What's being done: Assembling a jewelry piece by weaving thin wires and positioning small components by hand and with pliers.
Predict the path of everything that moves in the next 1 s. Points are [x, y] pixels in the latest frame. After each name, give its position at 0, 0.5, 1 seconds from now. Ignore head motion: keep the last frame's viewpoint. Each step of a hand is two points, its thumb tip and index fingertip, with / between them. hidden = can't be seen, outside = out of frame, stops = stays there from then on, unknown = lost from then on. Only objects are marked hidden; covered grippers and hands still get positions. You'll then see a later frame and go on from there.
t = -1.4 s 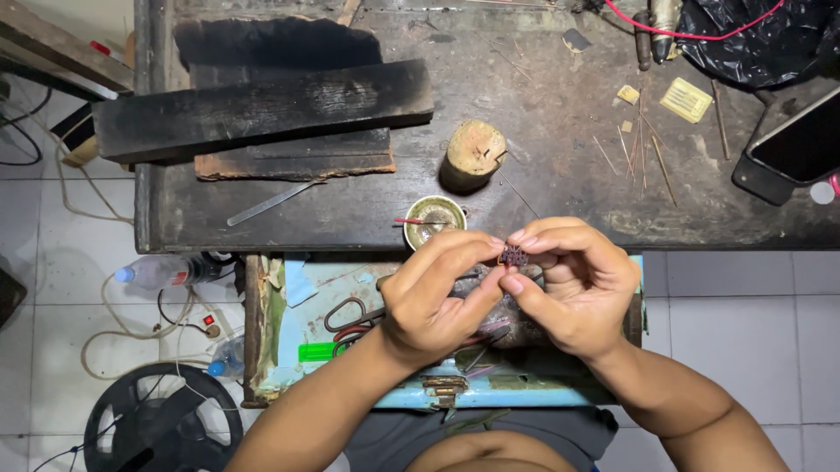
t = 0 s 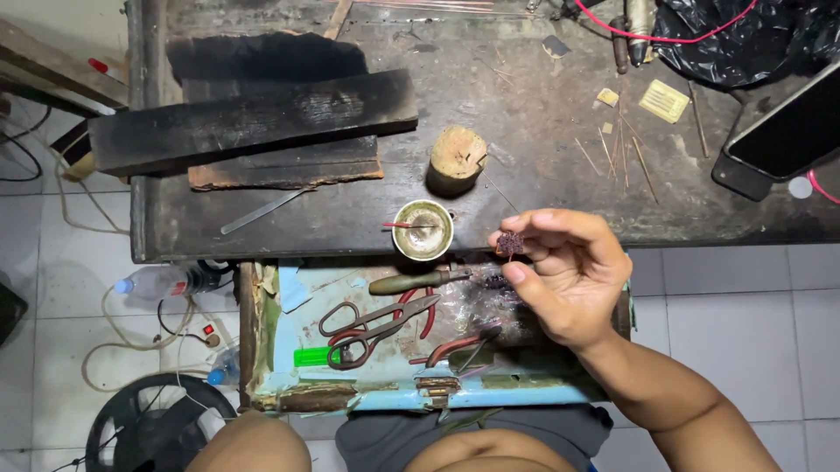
right hand: [512, 266]/[539, 225] [528, 266]/[528, 244] [536, 246]/[531, 226]

